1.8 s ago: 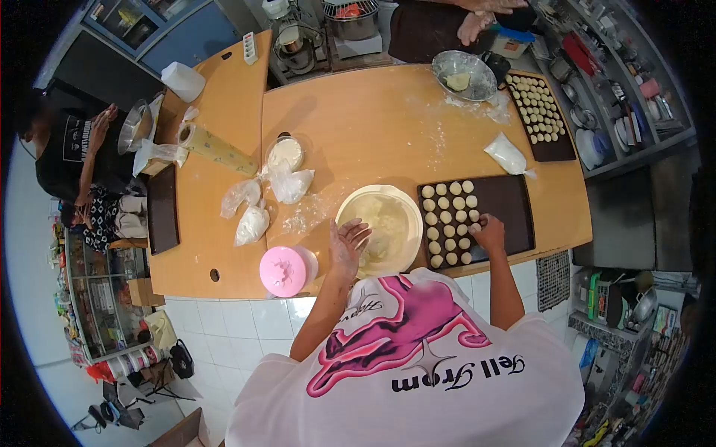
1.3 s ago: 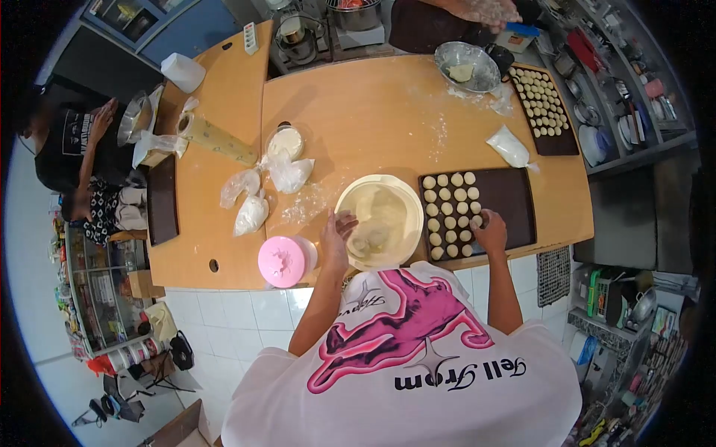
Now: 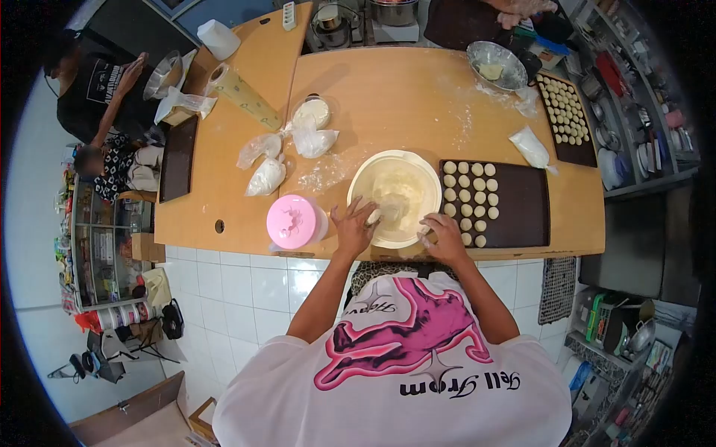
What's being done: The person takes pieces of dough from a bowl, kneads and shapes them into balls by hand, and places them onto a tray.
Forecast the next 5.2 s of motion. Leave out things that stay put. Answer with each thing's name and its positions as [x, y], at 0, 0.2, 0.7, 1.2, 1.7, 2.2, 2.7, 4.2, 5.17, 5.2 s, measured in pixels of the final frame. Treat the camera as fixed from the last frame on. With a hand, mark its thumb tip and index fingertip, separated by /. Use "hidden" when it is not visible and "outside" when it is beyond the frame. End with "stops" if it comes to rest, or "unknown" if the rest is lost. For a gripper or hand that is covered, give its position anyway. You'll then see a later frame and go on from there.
small dough ball: [374, 216] [378, 212] [384, 209] [385, 209] [392, 221] [378, 205] stops
left hand: [379, 220]/[376, 205] [383, 216]/[383, 199] [399, 201]/[392, 212] [404, 211]/[391, 191] [400, 221]/[401, 213] [394, 198]/[387, 213] [397, 209]/[382, 188] [395, 202]/[393, 200] [394, 193]/[395, 207] [393, 192]/[395, 207]

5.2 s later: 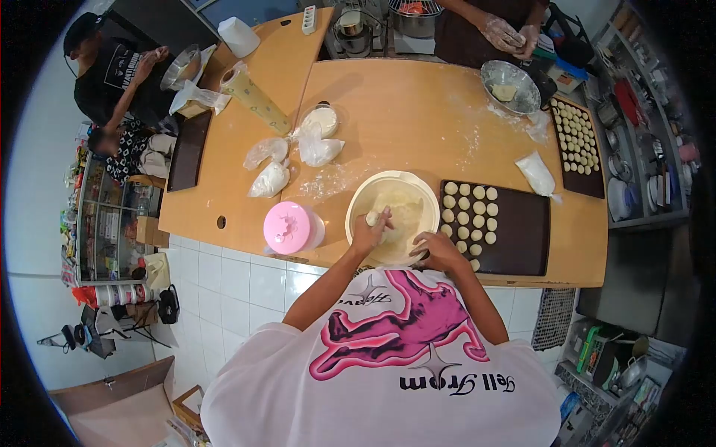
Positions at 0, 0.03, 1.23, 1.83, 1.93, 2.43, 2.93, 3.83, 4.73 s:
small dough ball: [373, 218] [373, 218] [398, 229] [394, 231] [394, 230] [404, 228] [400, 229] [386, 227] [410, 212]
left hand: [390, 210]/[390, 224] [389, 209]/[390, 224] [399, 240]/[401, 227] [387, 243]/[396, 227] [386, 243]/[393, 229] [398, 241]/[394, 230] [391, 238]/[397, 228] [377, 235]/[379, 227] [378, 242]/[381, 224]
right hand: [420, 264]/[416, 251] [420, 264]/[416, 250] [395, 241]/[393, 222] [395, 242]/[395, 223] [393, 240]/[394, 222] [403, 228]/[405, 223] [393, 233]/[399, 223] [395, 237]/[385, 224] [407, 221]/[403, 208]

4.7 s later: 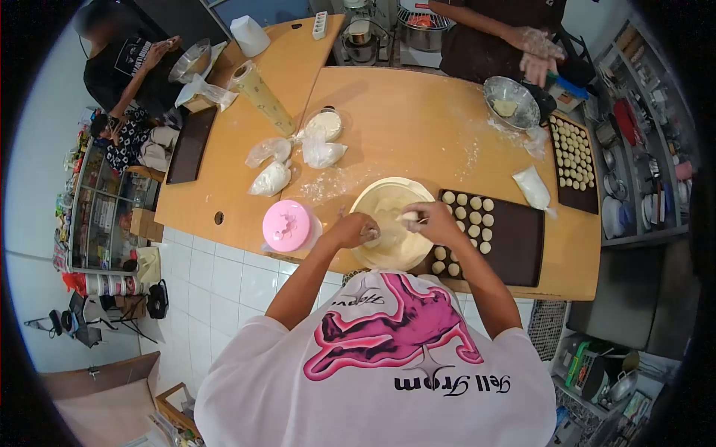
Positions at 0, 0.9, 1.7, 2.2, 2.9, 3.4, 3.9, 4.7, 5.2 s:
small dough ball: [409, 217] hidden hidden [408, 229] [406, 226] [405, 225] [404, 220] [402, 226] [400, 231]
left hand: [375, 245]/[379, 228] [399, 208]/[418, 203] [403, 216]/[427, 221] [402, 218]/[413, 218] [401, 215]/[420, 221] [396, 214]/[411, 222] [394, 218]/[406, 224] [395, 218]/[408, 226] [390, 214]/[402, 229]
right hand: [406, 225]/[403, 213] [390, 222]/[394, 196] [402, 216]/[409, 193] [415, 205]/[423, 187] [408, 220]/[409, 200] [401, 232]/[404, 210] [402, 228]/[405, 214] [392, 236]/[396, 210] [397, 237]/[396, 212]

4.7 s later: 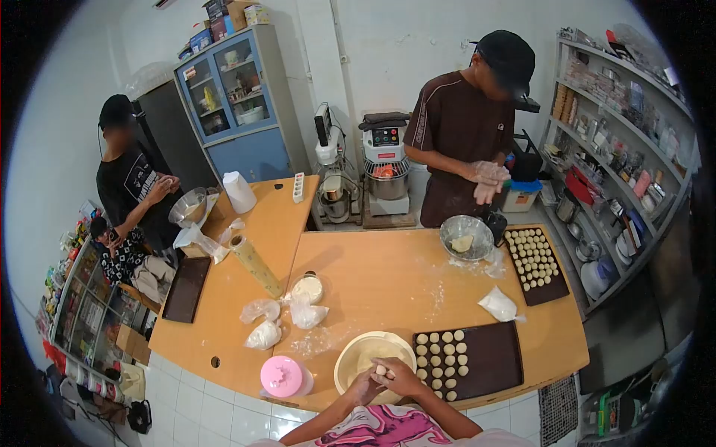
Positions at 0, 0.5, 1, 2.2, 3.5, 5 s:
left hand: [375, 364]/[387, 369] [370, 362]/[383, 372] [363, 358]/[381, 356] [357, 346]/[384, 338] [358, 353]/[386, 342] [358, 350]/[381, 341]
right hand: [373, 379]/[374, 358] [377, 379]/[375, 360] [372, 384]/[368, 362] [368, 379]/[361, 359] [362, 388]/[351, 370] [367, 379]/[358, 359]

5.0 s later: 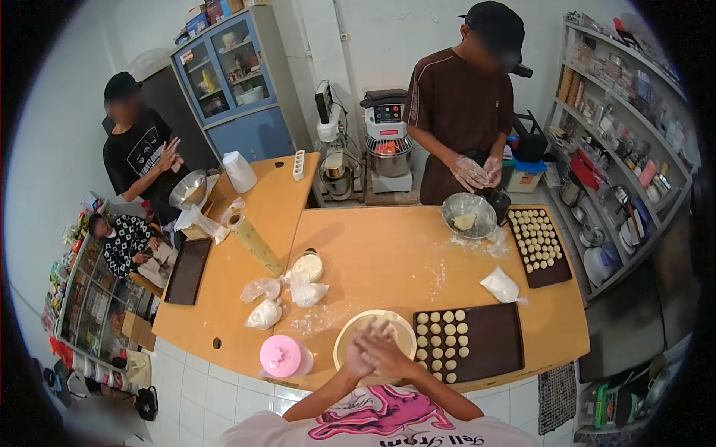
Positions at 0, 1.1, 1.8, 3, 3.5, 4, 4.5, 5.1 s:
small dough ball: hidden hidden hidden hidden [392, 347] [393, 344] [466, 346] [467, 365]
left hand: [357, 329]/[380, 320] [367, 337]/[396, 334] [361, 327]/[390, 322] [361, 324]/[387, 318] [383, 336]/[397, 334] [375, 330]/[398, 341] [347, 334]/[365, 338] [348, 334]/[364, 337]
right hand: [365, 359]/[356, 339] [364, 350]/[356, 330] [363, 364]/[355, 343] [380, 346]/[373, 326] [401, 330]/[401, 313] [393, 351]/[393, 335] [462, 350]/[467, 341] [462, 368]/[468, 359]

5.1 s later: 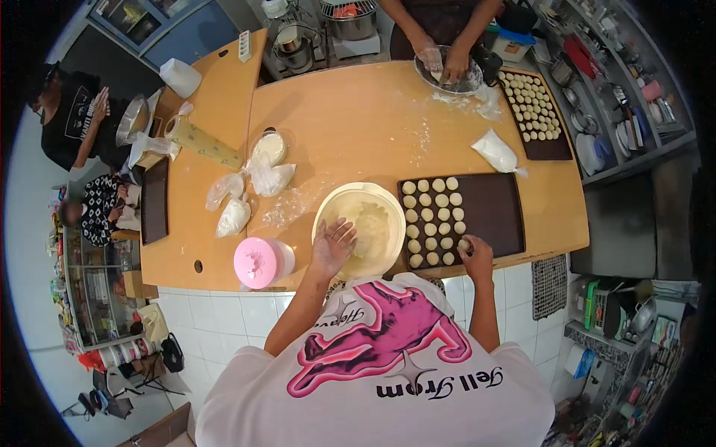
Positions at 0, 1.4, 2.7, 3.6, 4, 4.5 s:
left hand: [323, 220]/[343, 220] [320, 221]/[339, 221] [354, 253]/[336, 218] [358, 224]/[357, 215] [355, 225]/[349, 235] [345, 223]/[344, 226]
right hand: [460, 249]/[466, 238] [464, 247]/[469, 230] [344, 243]/[340, 229] [376, 207]/[382, 190] [374, 220]/[381, 196] [374, 225]/[377, 203]

